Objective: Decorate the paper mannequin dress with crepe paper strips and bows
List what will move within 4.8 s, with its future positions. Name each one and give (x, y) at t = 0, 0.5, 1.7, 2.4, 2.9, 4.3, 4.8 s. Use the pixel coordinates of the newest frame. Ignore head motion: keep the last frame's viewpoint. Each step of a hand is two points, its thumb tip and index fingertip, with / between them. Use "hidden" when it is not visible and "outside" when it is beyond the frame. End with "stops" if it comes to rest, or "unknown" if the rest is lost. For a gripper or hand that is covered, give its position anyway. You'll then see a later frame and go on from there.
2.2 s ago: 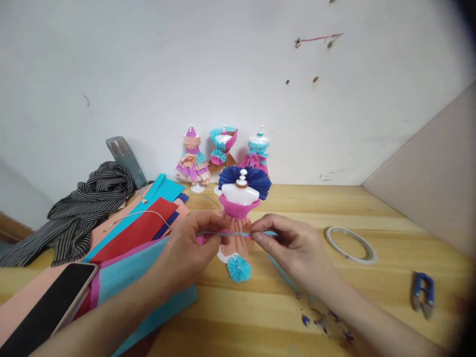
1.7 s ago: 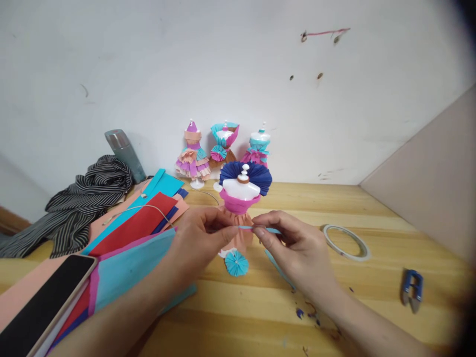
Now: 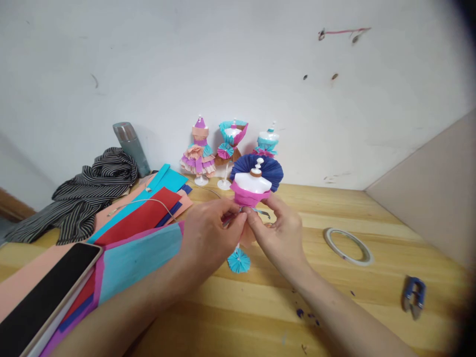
mannequin in pink and peach paper dress with navy fan collar: (249, 199) (248, 200) (243, 201) (241, 200) (239, 200) (240, 202) (236, 200)
thin light blue paper strip: (246, 209) (249, 209) (236, 212) (235, 210) (237, 209) (241, 210) (244, 208)
left hand: (241, 214)/(242, 217) (234, 208)/(236, 204) (234, 225)/(231, 235) (224, 223)/(224, 227) (225, 209)/(222, 214) (234, 206)/(233, 206) (230, 205)/(228, 206)
right hand: (248, 206)/(245, 199) (246, 207)/(244, 204) (240, 208)/(239, 200) (238, 207)/(238, 201) (237, 207)/(238, 202) (240, 212)/(235, 202) (254, 234)/(252, 236)

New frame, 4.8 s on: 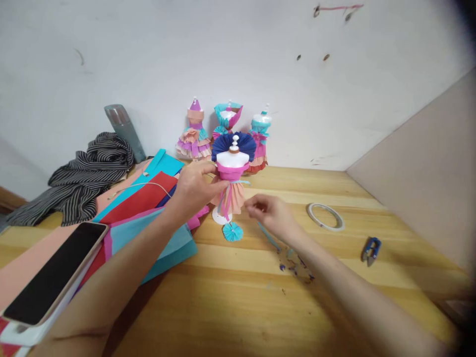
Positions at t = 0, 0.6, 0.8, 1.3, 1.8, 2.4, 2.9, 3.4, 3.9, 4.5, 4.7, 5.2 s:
turquoise pleated paper rosette: (233, 232) (231, 240) (247, 220) (240, 195) (232, 185) (230, 182) (231, 181) (231, 182) (232, 182) stops
left hand: (226, 181)/(224, 182) (234, 179)/(229, 177) (235, 179)/(230, 179) (235, 179)/(228, 181) (236, 178)/(230, 182) (226, 179)/(227, 181) (226, 180)/(228, 180) (222, 180)/(226, 183) (223, 179)/(231, 181) (233, 185)/(232, 179) stops
right hand: (247, 207)/(245, 209) (242, 236)/(238, 242) (252, 218)/(250, 219) (257, 199)/(246, 201) (248, 189)/(240, 189) (246, 184)/(245, 190) (244, 183)/(251, 189) (242, 185)/(248, 192) (242, 185)/(249, 192) (241, 185)/(249, 189) stops

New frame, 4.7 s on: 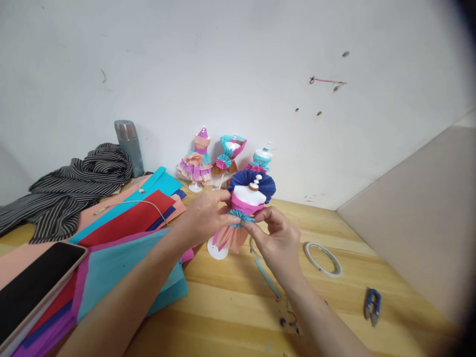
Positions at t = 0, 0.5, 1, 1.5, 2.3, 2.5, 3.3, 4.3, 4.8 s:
left hand: (239, 217)/(237, 212) (239, 217)/(238, 214) (238, 216)/(238, 214) (240, 216)/(239, 202) (241, 219)/(234, 215) (242, 219)/(235, 212) (235, 204)/(238, 194) (237, 204)/(246, 194) (237, 203)/(247, 196)
right hand: (245, 220)/(254, 225) (245, 220)/(252, 222) (248, 220)/(254, 222) (249, 222)/(251, 221) (251, 225)/(250, 223) (253, 227)/(253, 223) (265, 212)/(263, 206) (260, 214)/(258, 211) (262, 216)/(258, 212)

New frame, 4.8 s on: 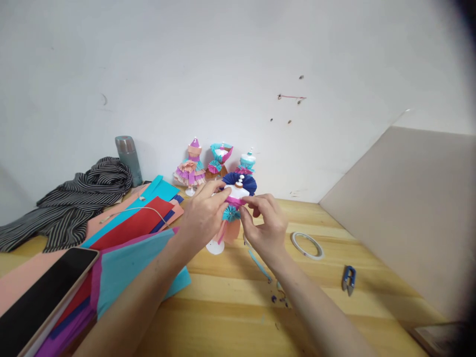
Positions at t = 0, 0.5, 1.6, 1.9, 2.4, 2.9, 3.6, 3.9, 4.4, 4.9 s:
left hand: (226, 198)/(234, 192) (223, 198)/(234, 192) (221, 198)/(233, 192) (217, 195)/(230, 192) (219, 195)/(228, 193) (205, 223)/(207, 221) (226, 223)/(218, 199) (226, 209)/(217, 199) (240, 219)/(237, 222) (234, 210)/(227, 212)
right hand: (246, 206)/(242, 203) (240, 203)/(236, 205) (244, 198)/(240, 199) (252, 194)/(250, 190) (248, 214)/(247, 212) (234, 242)/(240, 236) (242, 221)/(242, 218) (245, 225)/(243, 221) (248, 226)/(245, 228) (242, 230)/(238, 232)

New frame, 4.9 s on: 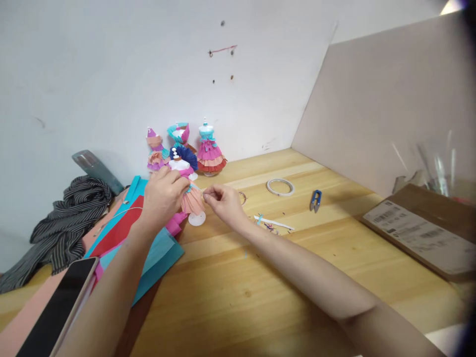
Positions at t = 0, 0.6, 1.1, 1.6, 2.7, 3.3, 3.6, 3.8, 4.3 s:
turquoise pleated paper rosette: (188, 188) (185, 192) (185, 193) (186, 192) (179, 194) (178, 193) (179, 193) (178, 192) (182, 190)
left hand: (189, 183)/(186, 188) (185, 186)/(184, 192) (183, 185)/(184, 190) (186, 184)/(186, 189) (178, 192)/(188, 181) (180, 197)/(185, 180) (182, 196)/(185, 183) (181, 196)/(186, 181) (185, 192)/(185, 179)
right hand: (206, 197)/(204, 200) (204, 197)/(202, 201) (203, 203)/(201, 208) (192, 206)/(193, 209) (196, 193)/(197, 190) (195, 189)/(191, 186) (193, 189)/(191, 188) (193, 189)/(191, 189) (200, 197)/(202, 194)

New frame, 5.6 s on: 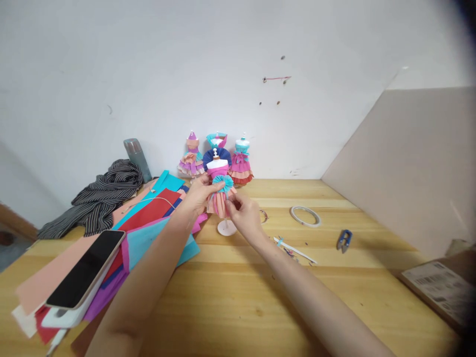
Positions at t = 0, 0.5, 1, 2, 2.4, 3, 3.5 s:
right hand: (228, 202)/(228, 207) (238, 215)/(237, 221) (218, 202)/(218, 209) (226, 206)/(226, 210) (222, 208)/(215, 206) (221, 205)/(215, 204) (222, 208)/(219, 210)

